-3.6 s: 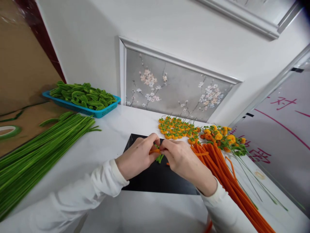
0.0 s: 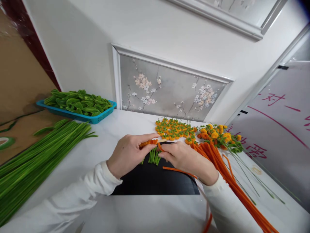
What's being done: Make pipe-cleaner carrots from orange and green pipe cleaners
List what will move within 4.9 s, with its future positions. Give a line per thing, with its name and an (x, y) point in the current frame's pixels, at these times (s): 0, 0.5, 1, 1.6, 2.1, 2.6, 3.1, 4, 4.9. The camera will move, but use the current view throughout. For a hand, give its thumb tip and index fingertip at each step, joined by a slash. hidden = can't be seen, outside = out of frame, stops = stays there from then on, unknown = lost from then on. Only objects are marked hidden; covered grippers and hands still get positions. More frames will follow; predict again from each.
coiled orange pipe cleaner: (152, 142) (148, 139) (155, 149) (155, 149) (153, 142) (152, 139) (148, 143) (158, 149) (154, 150)
thin wooden stick: (157, 142) (158, 145) (158, 149) (161, 150) (156, 140) (152, 139) (141, 149) (159, 149) (162, 148)
left hand: (154, 144)/(157, 136) (149, 140)/(153, 137) (154, 150)/(156, 152) (158, 151)/(162, 147) (156, 144)/(160, 139) (157, 144)/(160, 144) (148, 127)/(156, 136) (157, 151)/(157, 157) (156, 154)/(159, 145)
right hand: (160, 154)/(165, 156) (164, 157)/(163, 158) (164, 141)/(162, 143) (167, 141)/(167, 145) (163, 151)/(166, 157) (164, 151)/(169, 159) (164, 153)/(168, 160) (167, 142)/(167, 145) (165, 148)/(166, 151)

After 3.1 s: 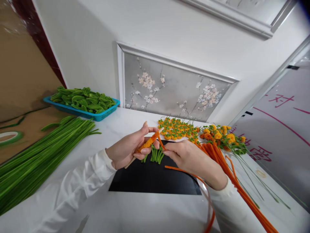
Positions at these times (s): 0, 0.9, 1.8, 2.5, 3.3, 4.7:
coiled orange pipe cleaner: (151, 141) (161, 147) (157, 148) (158, 146) (156, 148) (156, 145)
thin wooden stick: (144, 147) (162, 147) (165, 146) (164, 148) (163, 149) (163, 145)
left hand: (152, 125)/(160, 134) (160, 149)/(160, 155) (159, 153)/(161, 144) (164, 150)/(161, 153) (161, 153)/(162, 156) (159, 147)/(163, 145)
right hand: (166, 151)/(171, 158) (171, 141)/(170, 143) (168, 147)/(168, 150) (163, 147)/(164, 152) (169, 140)/(165, 138) (168, 138)/(166, 139)

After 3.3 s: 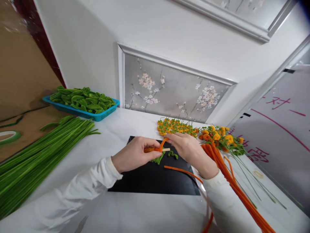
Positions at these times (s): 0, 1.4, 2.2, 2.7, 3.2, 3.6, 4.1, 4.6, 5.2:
coiled orange pipe cleaner: (156, 149) (156, 145) (154, 143) (152, 140) (158, 147) (157, 147) (154, 138) (154, 136) (154, 140)
thin wooden stick: (162, 150) (162, 145) (161, 142) (156, 144) (151, 147) (162, 148) (156, 138) (151, 140) (145, 142)
left hand: (161, 154)/(162, 156) (158, 147)/(163, 145) (158, 145)/(162, 140) (155, 142)/(159, 137) (158, 148)/(164, 145) (160, 150)/(166, 142) (158, 141)/(161, 135) (158, 139)/(160, 135) (158, 141)/(161, 139)
right hand: (169, 140)/(164, 138) (167, 138)/(165, 139) (165, 147)/(163, 150) (170, 154)/(170, 159) (169, 139)/(169, 142) (168, 140)/(169, 145) (166, 147)/(168, 153) (170, 149)/(165, 149) (170, 145)/(165, 146)

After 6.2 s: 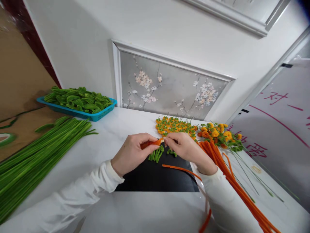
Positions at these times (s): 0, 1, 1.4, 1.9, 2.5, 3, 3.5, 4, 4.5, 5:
coiled orange pipe cleaner: (153, 142) (148, 137) (150, 143) (156, 148) (154, 143) (152, 135) (148, 138) (150, 142) stops
thin wooden stick: (156, 142) (143, 145) (138, 147) (140, 150) (142, 148) (144, 143) (145, 139) (136, 146) (135, 146) (133, 145)
left hand: (158, 145)/(160, 146) (155, 139)/(156, 135) (155, 145)/(161, 144) (161, 151)/(164, 153) (160, 146)/(164, 140) (158, 138)/(159, 134) (156, 140)/(157, 137) (155, 143)/(158, 140) (154, 144)/(158, 141) (153, 143)/(157, 144)
right hand: (165, 139)/(171, 149) (167, 145)/(166, 150) (160, 142)/(162, 145) (162, 138)/(171, 147) (163, 137)/(170, 151) (163, 138)/(159, 138) (159, 142)/(157, 143) (158, 141)/(159, 144) (159, 142)/(159, 145) (158, 142)/(159, 148)

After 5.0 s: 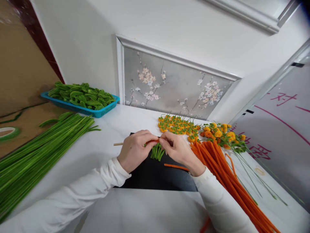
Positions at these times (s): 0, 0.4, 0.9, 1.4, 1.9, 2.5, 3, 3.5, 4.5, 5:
coiled orange pipe cleaner: (154, 140) (155, 138) (152, 136) (153, 138) (152, 144) (153, 140) (156, 138) (153, 141) (152, 144) (147, 143)
thin wooden stick: (136, 142) (133, 140) (132, 137) hidden hidden hidden hidden hidden (156, 145) (156, 144)
left hand: (156, 140)/(159, 142) (154, 139)/(158, 138) (150, 137)/(156, 137) (155, 143)/(157, 142) (156, 153)/(162, 135) (151, 144)/(153, 141) (150, 142)/(150, 144) (152, 144)/(150, 146) (157, 146)/(158, 144) (152, 144)/(153, 146)
right hand: (161, 140)/(162, 146) (160, 140)/(161, 144) (161, 141)/(161, 133) (164, 139)/(160, 138) (160, 145)/(156, 145) (163, 141)/(159, 141) (172, 138)/(165, 138) (165, 140)/(160, 141) (161, 145)/(159, 145) (162, 144)/(163, 146)

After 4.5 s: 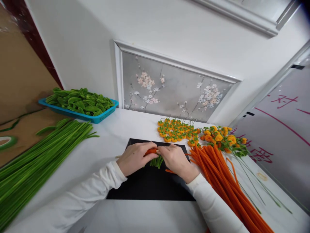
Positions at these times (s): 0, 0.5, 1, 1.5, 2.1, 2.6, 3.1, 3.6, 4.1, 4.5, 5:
coiled orange pipe cleaner: (152, 151) (147, 150) (144, 149) (140, 147) (142, 153) (145, 154) (145, 157) (143, 164) (140, 171) (138, 177) (140, 174)
thin wooden stick: (156, 151) (156, 150) (158, 148) (167, 141) (165, 145) (163, 153) stops
bundle of long green pipe cleaners: (43, 157) (43, 157) (43, 157) (43, 157) (43, 157) (43, 157) (40, 183) (84, 166) (84, 176) stops
curved green pipe-cleaner leaf: (62, 122) (62, 122) (62, 122) (62, 122) (62, 122) (62, 122) (62, 122) (62, 122) (62, 122) (93, 129) (81, 111)
left hand: (157, 154)/(157, 151) (152, 152)/(153, 153) (151, 150)/(151, 153) (148, 149)/(148, 151) (149, 152)/(149, 155) (150, 153)/(151, 150) (149, 158)/(151, 158) unknown
right hand: (161, 152)/(158, 152) (162, 150)/(163, 153) (166, 147)/(164, 148) (181, 142)/(179, 145) (173, 144)/(171, 145) (60, 170)/(30, 171) (39, 176)/(8, 182) (79, 168)/(59, 175) (106, 151)/(81, 151) (93, 133)/(94, 133) (85, 116)/(80, 117)

